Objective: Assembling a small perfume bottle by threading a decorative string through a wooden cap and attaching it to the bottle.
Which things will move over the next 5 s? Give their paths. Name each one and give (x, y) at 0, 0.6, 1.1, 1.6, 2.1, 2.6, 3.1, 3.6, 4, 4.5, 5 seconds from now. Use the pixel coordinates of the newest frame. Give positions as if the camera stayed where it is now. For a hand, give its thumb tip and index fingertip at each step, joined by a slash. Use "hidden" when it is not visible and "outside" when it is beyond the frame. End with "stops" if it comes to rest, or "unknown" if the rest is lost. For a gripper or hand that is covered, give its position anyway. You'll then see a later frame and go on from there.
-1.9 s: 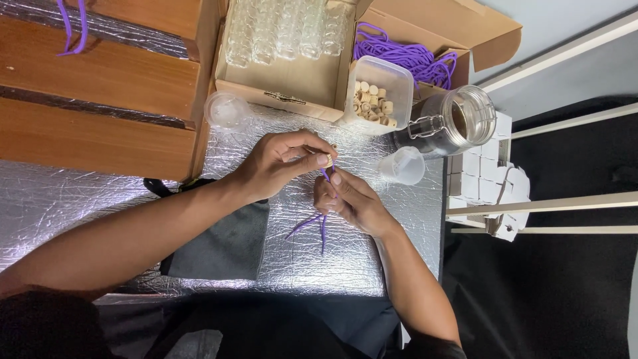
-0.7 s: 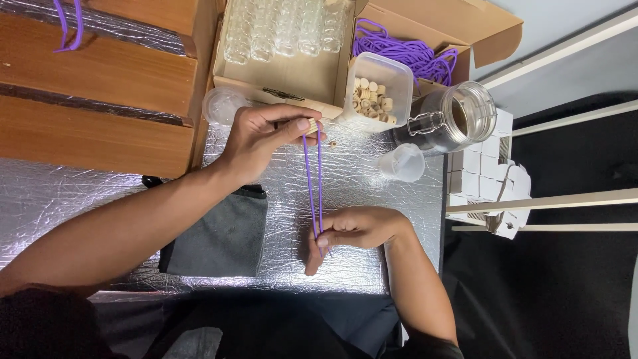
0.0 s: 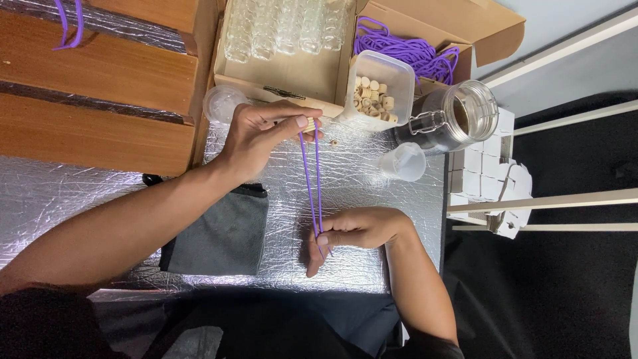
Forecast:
purple cord: (312, 179) (309, 174) (307, 173) (315, 206) (326, 203) (333, 178) (334, 170) (330, 165) (334, 169) (325, 166) (326, 177)
wooden bottle cap: (309, 125) (304, 115) (302, 113) (323, 170) (322, 164) (321, 159) (319, 158) (318, 157) hidden hidden hidden
left hand: (307, 122)/(320, 110) (303, 111)/(317, 102) (301, 110)/(314, 100) (321, 168)/(337, 162) (312, 173)/(324, 178) (317, 200)/(337, 205) (330, 205)/(339, 206) (332, 197)/(332, 197) (327, 185)/(326, 187) (321, 178)/(337, 181) (325, 166)/(328, 156)
right hand: (314, 246)/(306, 265) (312, 248)/(303, 267) (310, 242)/(304, 261) (326, 249)/(311, 260) (326, 231)/(320, 253) (326, 211)/(314, 227) (335, 185)/(333, 198) (335, 175)/(329, 189) (343, 175)/(315, 199) (326, 183)/(320, 170) (326, 173)/(325, 170)

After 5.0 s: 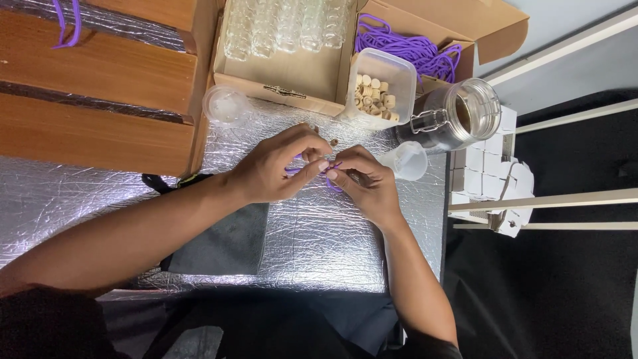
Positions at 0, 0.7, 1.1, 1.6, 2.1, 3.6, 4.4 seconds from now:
purple cord: (327, 177) (327, 182) (325, 182) (326, 184) (327, 185) (322, 187) (324, 190)
left hand: (325, 167)/(328, 157) (326, 164)/(330, 168) (327, 166)/(330, 168) (326, 161)/(331, 164) (325, 170)/(328, 171) (320, 169)/(317, 175) (317, 175)/(321, 178)
right hand: (327, 173)/(326, 171) (325, 175)/(325, 172) (322, 179)/(322, 174) (326, 174)/(324, 172) (332, 171)/(330, 157) (333, 179)/(323, 177) (330, 176)/(331, 172)

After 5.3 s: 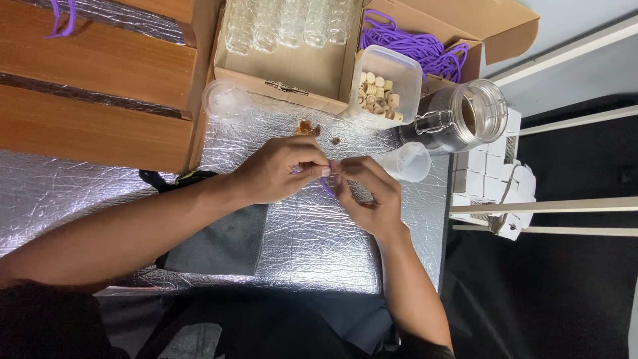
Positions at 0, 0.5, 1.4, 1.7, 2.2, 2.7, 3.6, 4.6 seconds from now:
small wooden bead: (336, 141) (336, 141) hidden hidden (347, 156) (347, 157) (341, 160) (335, 166)
left hand: (322, 169)/(323, 175) (325, 169)/(327, 173) (321, 155)/(322, 163) (325, 160)/(326, 166) (323, 163)/(322, 169) (320, 162)/(319, 170) (320, 165)/(317, 171) (323, 168)/(323, 174)
right hand: (337, 173)/(332, 174) (344, 164)/(340, 168) (344, 156)/(333, 141) (346, 160)/(333, 156) (354, 160)/(350, 148) (353, 162)/(352, 147) (340, 165)/(343, 150) (334, 172)/(333, 158)

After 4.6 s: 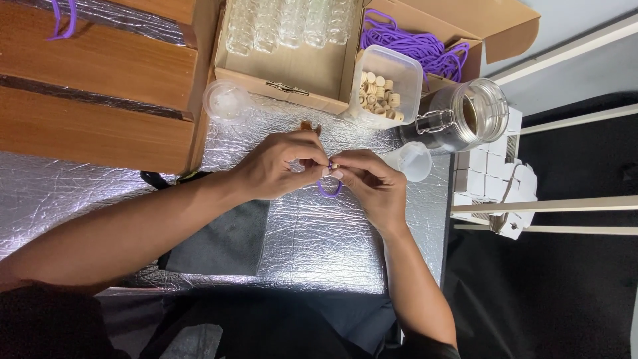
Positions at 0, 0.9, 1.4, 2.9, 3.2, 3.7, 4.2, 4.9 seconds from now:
purple cord: (324, 187) (324, 190) (323, 190) (338, 171) (344, 167) (331, 176) stops
wooden bottle cap: hidden hidden hidden hidden hidden (323, 151) (326, 141) (328, 133)
left hand: (323, 168)/(323, 174) (324, 169)/(318, 175) (323, 170)/(316, 176) (324, 176)/(323, 175) (326, 173)/(323, 172) (329, 150)/(327, 203) (331, 170)/(332, 179) (335, 188)/(336, 194)
right hand: (334, 171)/(334, 157) (339, 165)/(338, 161) (340, 163)/(335, 164) (372, 154)/(367, 158) (391, 151)/(386, 155) (347, 182)/(346, 185) (351, 158)/(345, 171) (335, 171)/(331, 179)

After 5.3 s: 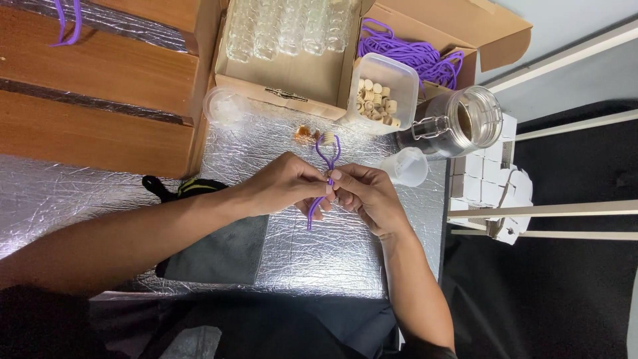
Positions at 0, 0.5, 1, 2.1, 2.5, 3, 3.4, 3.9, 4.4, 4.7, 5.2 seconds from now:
purple cord: (329, 182) (334, 191) (323, 198) (320, 197) (312, 210) (311, 211) (311, 197) (308, 202) (313, 196) (312, 197) (306, 199)
wooden bottle cap: (328, 139) (338, 152) (334, 147) (345, 152) (329, 161) (327, 160) (347, 148) (350, 151) (352, 150) (350, 150) (344, 149)
left hand: (330, 194)/(332, 201) (330, 212)/(327, 219) (335, 184)/(335, 192) (329, 166)/(330, 157) (332, 164)/(336, 161) (321, 158)/(340, 149) (330, 180)/(332, 173) (332, 185)/(328, 183) (325, 171)/(330, 175) stops
right hand: (334, 176)/(330, 179) (344, 164)/(338, 165) (336, 171)/(331, 166) (338, 166)/(338, 164) (323, 175)/(325, 171) (322, 176)/(323, 172) (338, 163)/(335, 161) (343, 161)/(339, 162) (345, 159)/(339, 159) (344, 160)/(338, 160) (335, 164)/(331, 165)

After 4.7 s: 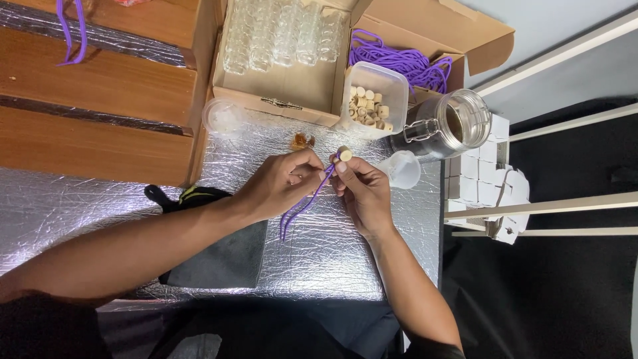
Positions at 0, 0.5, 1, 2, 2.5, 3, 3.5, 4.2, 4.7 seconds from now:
wooden bottle cap: (344, 155) (338, 153) (343, 154) (343, 153) (323, 162) (325, 160) (336, 154) (341, 153) (336, 153)
left hand: (324, 178)/(323, 180) (324, 174)/(325, 177) (323, 179)/(323, 181) (320, 173)/(325, 181) (323, 166)/(326, 158) (323, 160)/(328, 159) (327, 176)/(329, 180) (322, 182)/(323, 191) (326, 174)/(326, 180)
right hand: (338, 164)/(332, 165) (330, 168)/(326, 169) (334, 163)/(330, 170) (334, 163)/(332, 168) (314, 174)/(316, 174) (318, 172)/(319, 174) (332, 165)/(328, 169) (336, 163)/(329, 166) (329, 161)/(328, 168)

